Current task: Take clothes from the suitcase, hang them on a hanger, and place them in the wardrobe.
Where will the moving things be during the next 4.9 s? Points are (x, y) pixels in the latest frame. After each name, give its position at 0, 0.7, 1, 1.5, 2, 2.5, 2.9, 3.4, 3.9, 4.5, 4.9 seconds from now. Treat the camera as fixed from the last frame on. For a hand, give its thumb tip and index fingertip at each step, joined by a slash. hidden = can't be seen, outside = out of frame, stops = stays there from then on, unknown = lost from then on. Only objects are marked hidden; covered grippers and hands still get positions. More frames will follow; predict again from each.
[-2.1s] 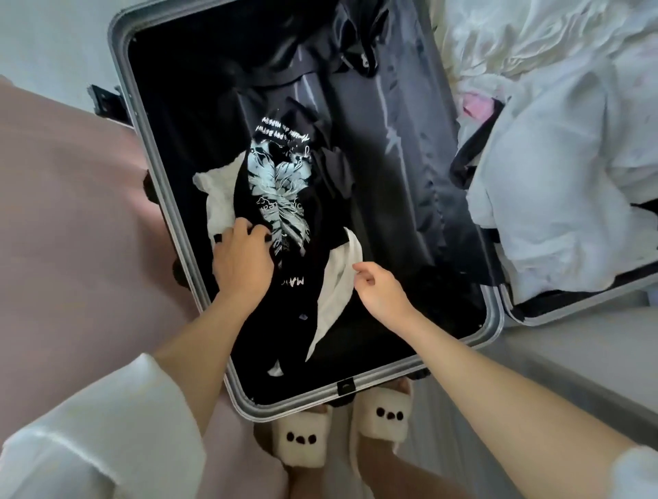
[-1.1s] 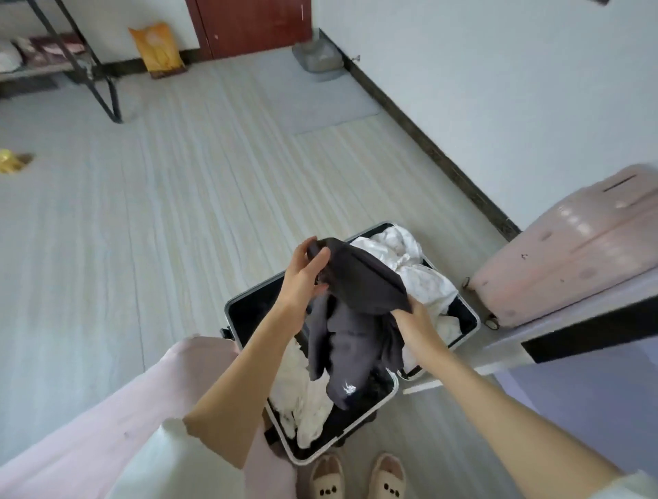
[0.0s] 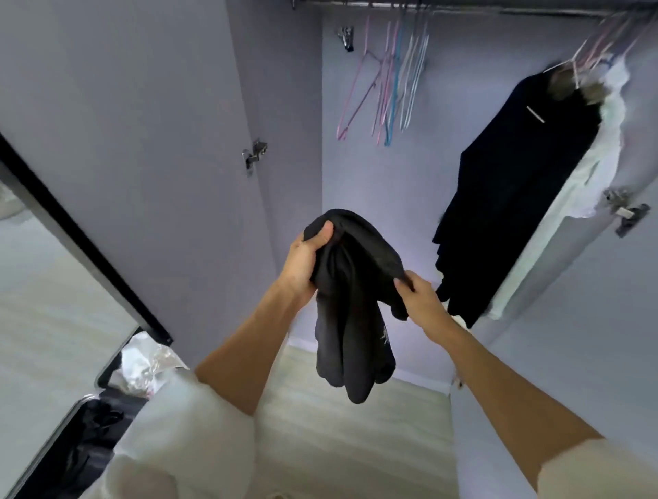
black printed T-shirt: (352, 298) (413, 265) (394, 235) (337, 198) (355, 204) (375, 221) (388, 246) (443, 239) (397, 225) (388, 198) (391, 206)
white wire hanger: hidden hidden hidden (411, 84) (418, 79) (451, 93) (455, 132) (482, 141) (522, 179) (466, 133) (444, 174)
left hand: (336, 225)/(344, 226) (403, 192)/(406, 189) (393, 148)/(399, 147) (351, 137)/(358, 136) (353, 138)/(359, 135) (389, 158)/(392, 159) (425, 170)/(428, 172) (456, 168)/(462, 173) (433, 143)/(444, 150) (405, 109)/(417, 117) (355, 80)/(367, 83)
right hand: (395, 276)/(388, 277) (403, 150)/(413, 153) (422, 172)/(414, 184) (417, 108)/(417, 112) (424, 104)/(413, 106) (445, 166)/(440, 159) (441, 236)/(440, 237) (505, 164)/(486, 171) (497, 193)/(499, 194) (469, 166)/(467, 165) (466, 187)/(462, 193)

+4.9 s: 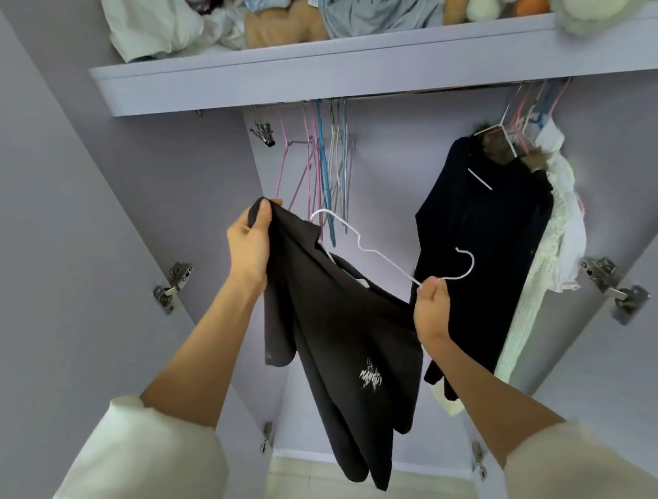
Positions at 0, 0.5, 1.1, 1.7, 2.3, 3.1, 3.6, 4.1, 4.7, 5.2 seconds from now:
black printed T-shirt: (344, 334) (342, 327) (338, 328) (348, 348) (389, 360) (381, 361) (423, 373) (465, 310) (465, 245) (470, 250)
white wire hanger: (401, 276) (408, 270) (400, 272) (392, 265) (406, 272) (388, 263) (413, 275) (469, 183) (489, 115) (484, 133)
left hand: (266, 201)/(283, 201) (258, 221)/(272, 224) (237, 227)/(250, 227) (287, 261)/(296, 262) (339, 272)/(344, 272) (312, 273)/(321, 279) (373, 281)/(370, 270) (393, 186)/(386, 159) (403, 132)/(406, 69) (400, 138)/(405, 72)
right hand: (429, 282)/(427, 294) (442, 272)/(434, 284) (421, 264)/(419, 279) (411, 243)/(406, 252) (420, 242)/(421, 257) (480, 299)/(479, 288) (504, 311)/(505, 316) (521, 219)/(511, 239) (528, 156)/(529, 158) (508, 192)/(527, 168)

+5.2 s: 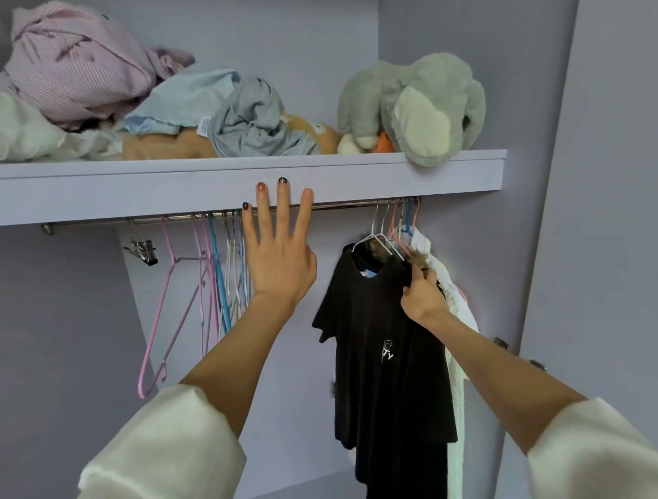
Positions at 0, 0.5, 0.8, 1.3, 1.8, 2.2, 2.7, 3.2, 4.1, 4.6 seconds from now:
black printed T-shirt: (386, 350) (382, 331) stops
left hand: (302, 247)/(299, 189) (310, 372)/(294, 319) outside unknown
right hand: (406, 288)/(414, 266) (387, 373)/(383, 346) outside unknown

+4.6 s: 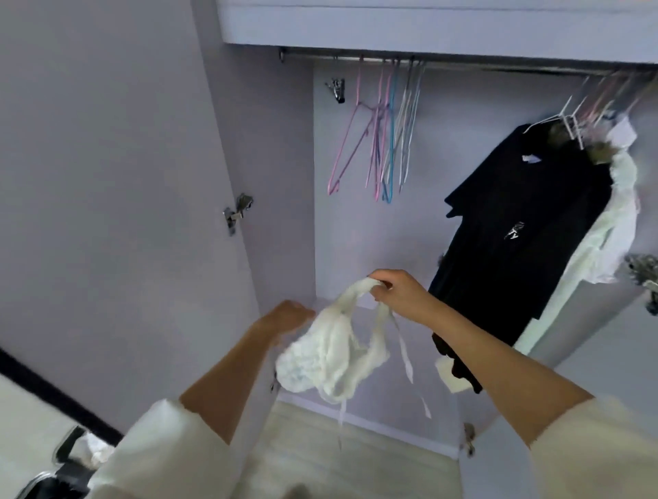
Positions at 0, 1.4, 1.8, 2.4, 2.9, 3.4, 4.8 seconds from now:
white lace bralette: (329, 350) (312, 275) (284, 261) (302, 229) (294, 240) (302, 270) (294, 279)
metal clip with hook: (339, 90) (339, 90) (339, 90) (339, 88) (336, 82) (328, 168) (306, 180)
left hand: (315, 313)/(307, 312) (298, 187)/(297, 195) (286, 167)/(283, 165) (292, 141)/(291, 140) (298, 146)/(297, 144) (305, 182)/(308, 182) (298, 183)/(300, 184)
right hand: (377, 289)/(367, 294) (323, 192)/(330, 195) (340, 141)/(329, 141) (333, 97)/(339, 95) (338, 93)/(330, 98) (327, 182)/(329, 171) (319, 189)/(312, 193)

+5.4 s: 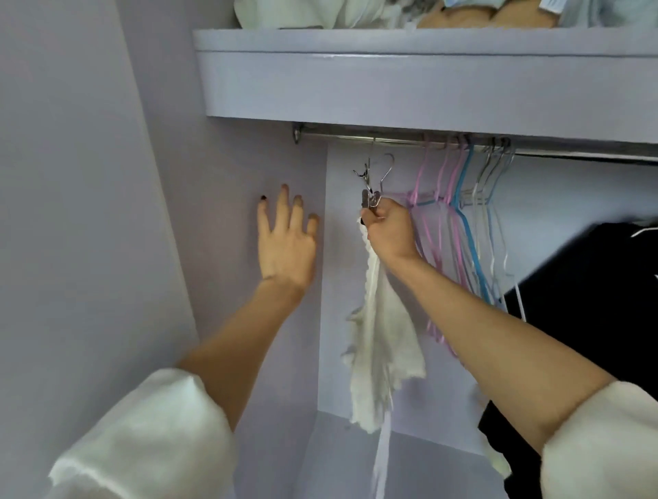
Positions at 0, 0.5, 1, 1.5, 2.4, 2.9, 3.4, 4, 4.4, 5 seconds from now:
white lace bralette: (378, 334) (329, 305) (348, 313) (346, 290) stops
metal clip with hook: (370, 199) (354, 174) (348, 177) stops
left hand: (303, 242)/(308, 210) (281, 246)/(284, 207) (284, 256)/(284, 213) (299, 293)/(296, 259) unknown
right hand: (365, 213)/(364, 219) (335, 172)/(343, 180) (344, 198)/(344, 193) (378, 287)/(361, 277) outside outside outside outside unknown

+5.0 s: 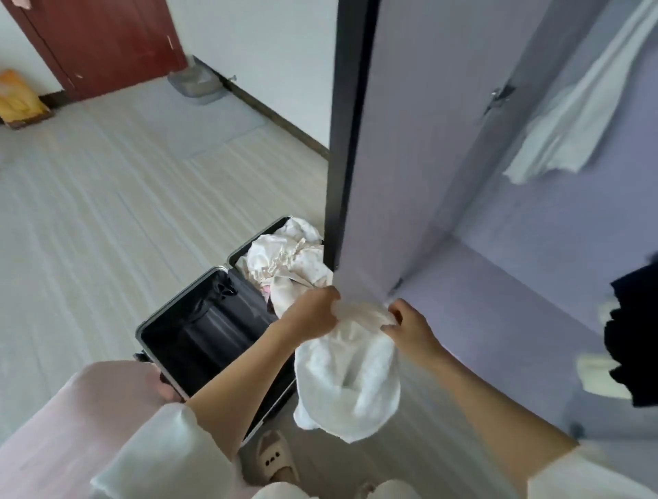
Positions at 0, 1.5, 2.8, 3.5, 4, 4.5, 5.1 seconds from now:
plain white undergarment: (347, 376) (585, 192) (538, 122) (537, 174) (556, 149) (567, 156) (633, 139)
left hand: (330, 315)/(337, 296) (603, 92)/(618, 91) (604, 43)/(606, 46) (618, 86)/(613, 91) (645, 64)/(649, 68) outside/(653, 61) outside
right hand: (382, 328)/(391, 325) outside/(650, 114) outside outside outside outside outside

